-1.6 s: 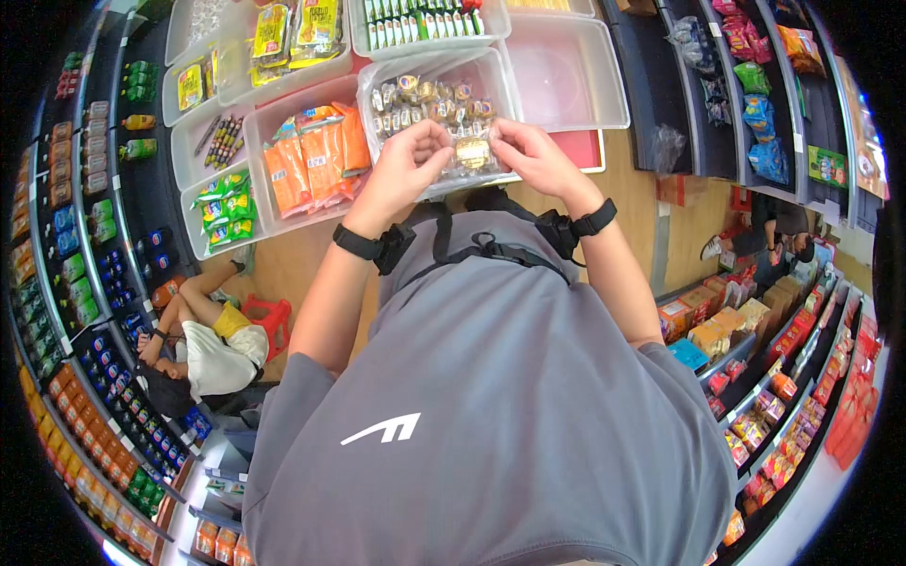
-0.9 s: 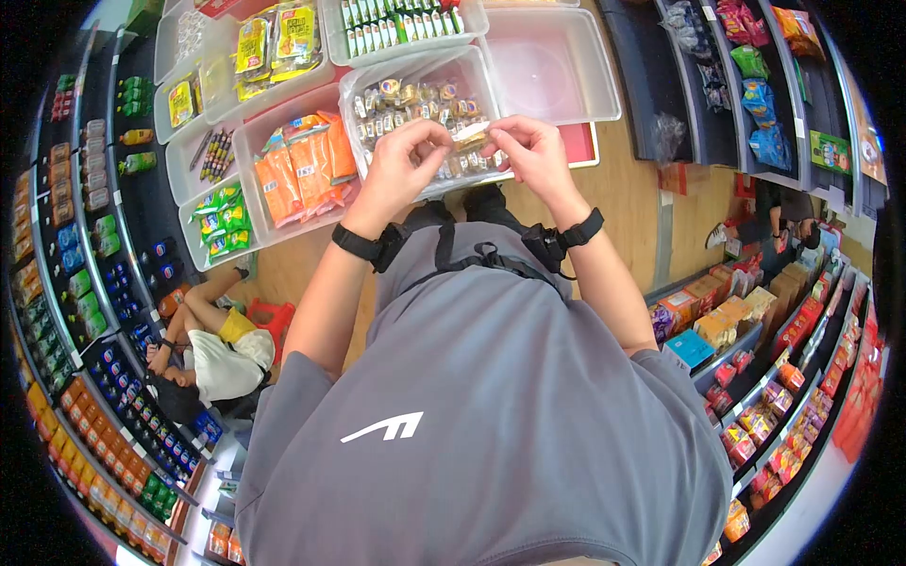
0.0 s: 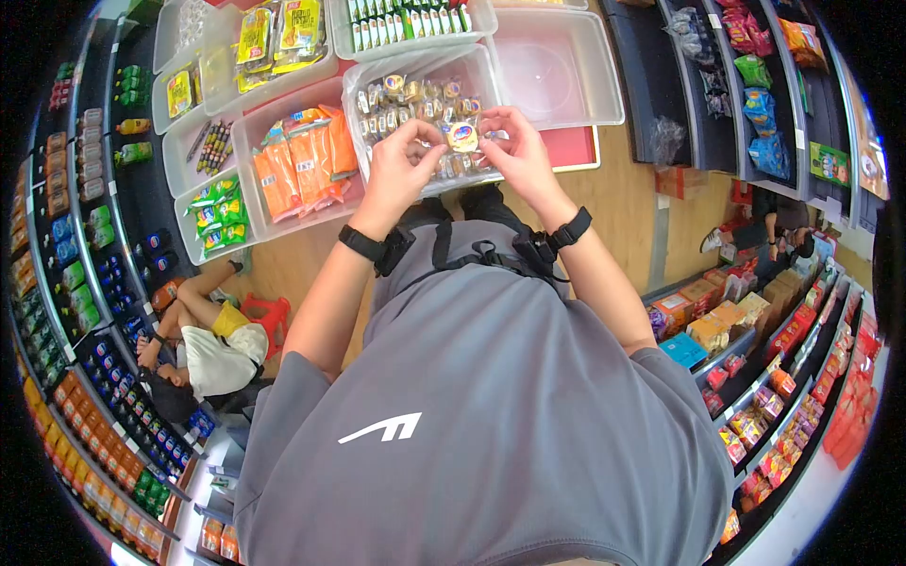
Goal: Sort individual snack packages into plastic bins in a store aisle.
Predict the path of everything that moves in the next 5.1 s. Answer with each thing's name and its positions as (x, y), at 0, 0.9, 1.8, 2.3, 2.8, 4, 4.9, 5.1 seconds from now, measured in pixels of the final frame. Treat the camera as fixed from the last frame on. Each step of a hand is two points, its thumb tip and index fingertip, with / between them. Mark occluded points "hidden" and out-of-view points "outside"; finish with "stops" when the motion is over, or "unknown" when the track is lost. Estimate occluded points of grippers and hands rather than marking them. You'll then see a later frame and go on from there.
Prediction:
small clear-wrapped golden snack with blue label: (462, 136) (436, 148) (403, 102) stops
left hand: (441, 149)/(435, 140) (436, 169)/(428, 154) (406, 121)/(392, 130) (405, 118)/(390, 128) (404, 121)/(388, 128) (404, 123)/(391, 132) (397, 120)/(392, 114) (398, 115)/(398, 95)
right hand: (481, 140)/(481, 120) (456, 147)/(450, 137) (426, 109)/(424, 104) (421, 116)/(418, 108) (417, 119)/(413, 111) (412, 102)/(413, 101) (411, 108)/(412, 104) (409, 114)/(411, 104)

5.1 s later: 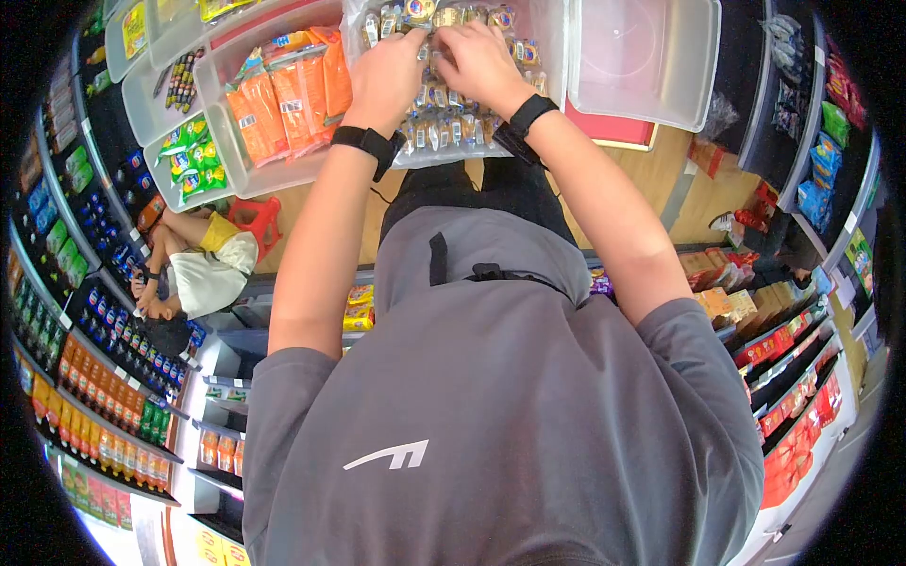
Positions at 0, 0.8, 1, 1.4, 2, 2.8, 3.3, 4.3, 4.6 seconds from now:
small clear-wrapped golden snack with blue label: (425, 57) (429, 62) (426, 65) (440, 73) (440, 73) (440, 73) (440, 73) hidden hidden
left hand: (422, 61)/(425, 32) (408, 53)/(416, 46) (410, 55)/(417, 47) (416, 65)/(422, 51) (420, 51)/(417, 49) (419, 71)/(415, 63) (425, 73)/(419, 59) (427, 60)/(430, 54) (425, 59)/(430, 53)
right hand: (437, 59)/(442, 45) (426, 87)/(436, 45) (423, 90)/(435, 48) (433, 98)/(437, 52) (448, 65)/(451, 52) (446, 72)/(449, 57) (491, 47)/(495, 34) (467, 52)/(473, 37) (466, 53)/(472, 37)

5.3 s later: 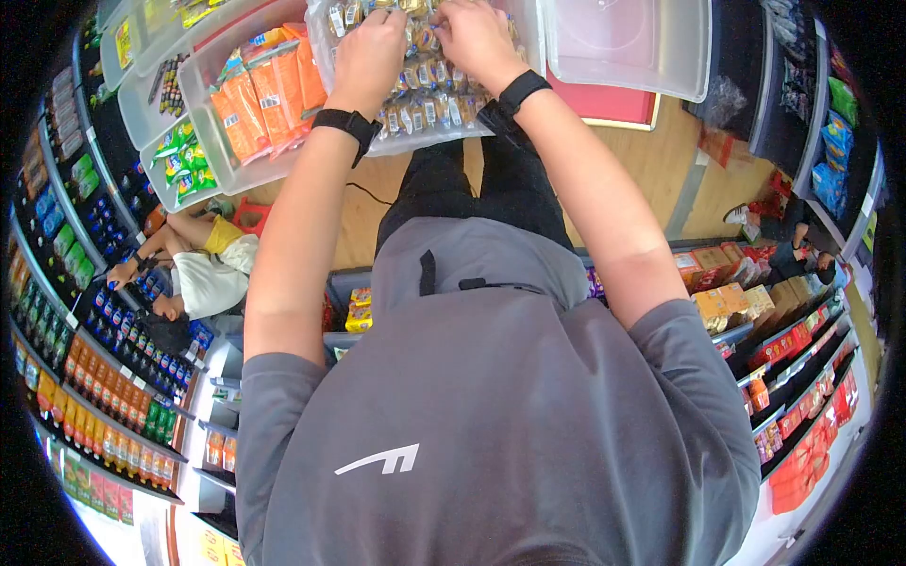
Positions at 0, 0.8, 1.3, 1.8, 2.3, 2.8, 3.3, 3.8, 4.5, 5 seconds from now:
small clear-wrapped golden snack with blue label: hidden hidden (435, 34) (432, 34) (459, 62) (459, 149) (501, 254) (535, 350) (624, 317) (752, 258)
left hand: (397, 34)/(397, 30) (396, 36)/(400, 24) (381, 34)/(383, 28) (402, 50)/(402, 46) (445, 65)/(442, 48) (429, 158)/(429, 139) (455, 237)/(440, 239) (476, 323)/(461, 337) (581, 316)/(568, 312) (697, 255)/(724, 241)
right hand: (440, 30)/(441, 21) (440, 23)/(440, 21) (447, 26)/(451, 22) (445, 21)/(453, 23) (480, 68)/(482, 68) (493, 162)/(487, 164) (549, 262)/(551, 262) (588, 347)/(595, 357) (652, 304)/(664, 299) (761, 275)/(768, 261)

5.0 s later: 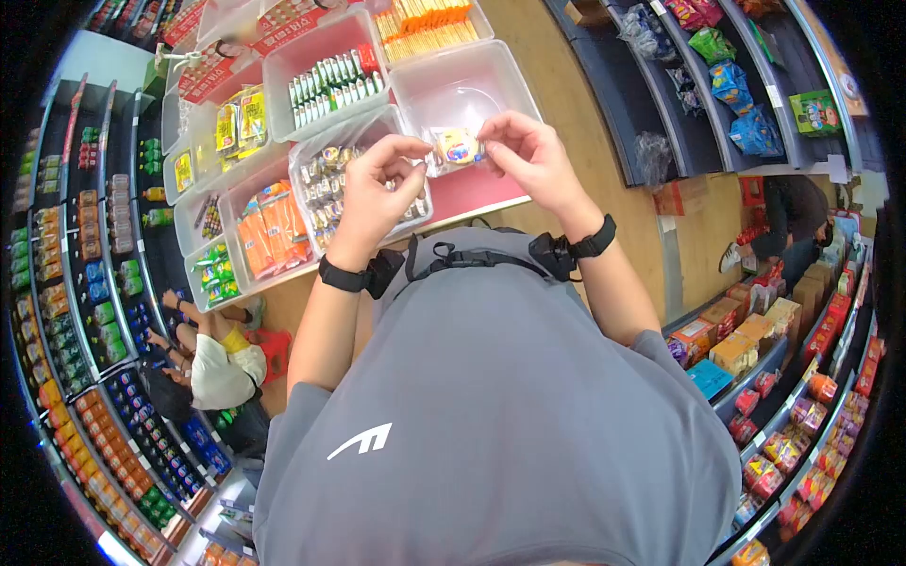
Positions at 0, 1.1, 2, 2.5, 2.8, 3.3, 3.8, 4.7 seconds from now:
small clear-wrapped golden snack with blue label: (456, 146) (510, 139) (530, 115) (518, 107) (521, 104) (511, 134) (507, 123) (498, 120)
left hand: (418, 169)/(424, 151) (479, 158)/(481, 153) (508, 134)/(508, 129) (501, 131)/(505, 120) (502, 139)/(511, 126) (491, 116)/(494, 109) (490, 126)/(489, 120) (465, 129)/(475, 121)
right hand: (487, 152)/(479, 140) (540, 128)/(542, 122) (560, 102)/(550, 106) (537, 106)/(532, 108) (540, 92)/(534, 91) (517, 115)/(513, 112) (513, 109)/(509, 97) (518, 112)/(521, 113)

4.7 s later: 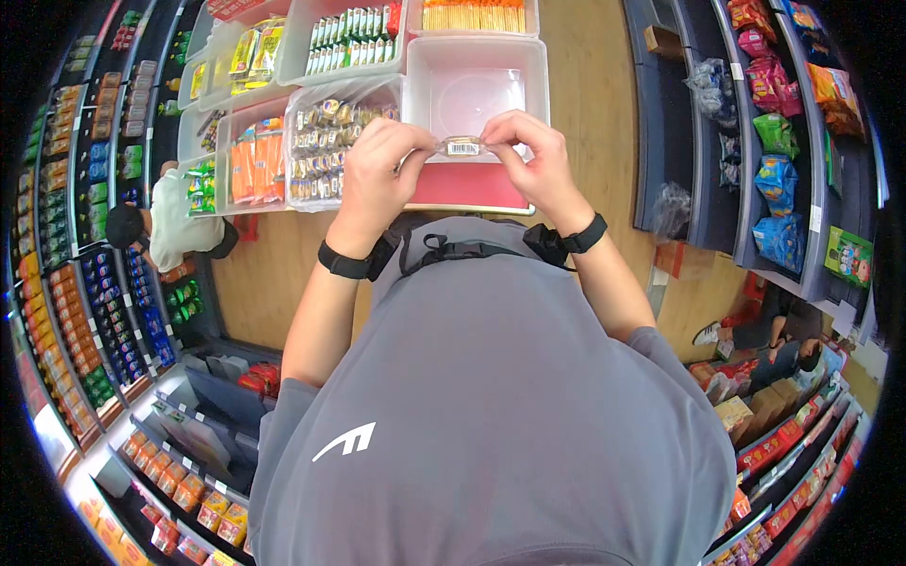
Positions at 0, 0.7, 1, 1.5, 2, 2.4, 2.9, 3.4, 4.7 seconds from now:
small clear-wrapped golden snack with blue label: (462, 146) (480, 147) (478, 142) (466, 140) (467, 155) (468, 155) (466, 153) (464, 154) (410, 159)
left hand: (419, 148)/(429, 144) (442, 152)/(445, 147) (442, 149)/(443, 143) (429, 162)/(436, 149) (430, 162)/(435, 158) (430, 162)/(435, 161) (433, 158)/(437, 156) (432, 160)/(434, 157) (386, 150)/(386, 164)
right hand: (492, 141)/(494, 144) (507, 145)/(508, 144) (509, 138)/(511, 133) (504, 149)/(495, 135) (495, 155)/(495, 151) (495, 155)/(496, 153) (494, 157)/(497, 156) (489, 156)/(490, 155) (431, 145)/(440, 163)

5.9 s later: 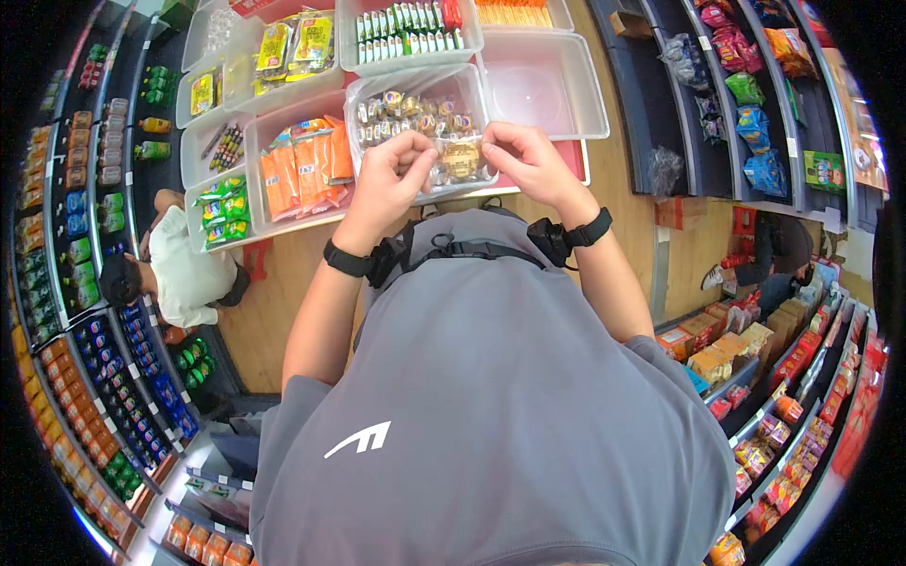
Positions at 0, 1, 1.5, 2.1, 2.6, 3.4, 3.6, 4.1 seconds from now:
small clear-wrapped golden snack with blue label: (460, 158) (424, 137) (417, 152) (421, 155) (423, 116) (414, 119) stops
left hand: (433, 152)/(434, 156) (398, 151)/(400, 145) (400, 161)/(392, 146) (419, 159)/(409, 157) (415, 119)/(401, 124) (405, 124)/(402, 123) (402, 118)/(401, 110) (408, 122)/(406, 117)
right hand: (483, 146)/(487, 159) (447, 135)/(439, 130) (432, 153)/(425, 133) (429, 150)/(423, 132) (428, 126)/(423, 107) (418, 124)/(417, 117) (415, 128)/(419, 118) (433, 112)/(435, 105)

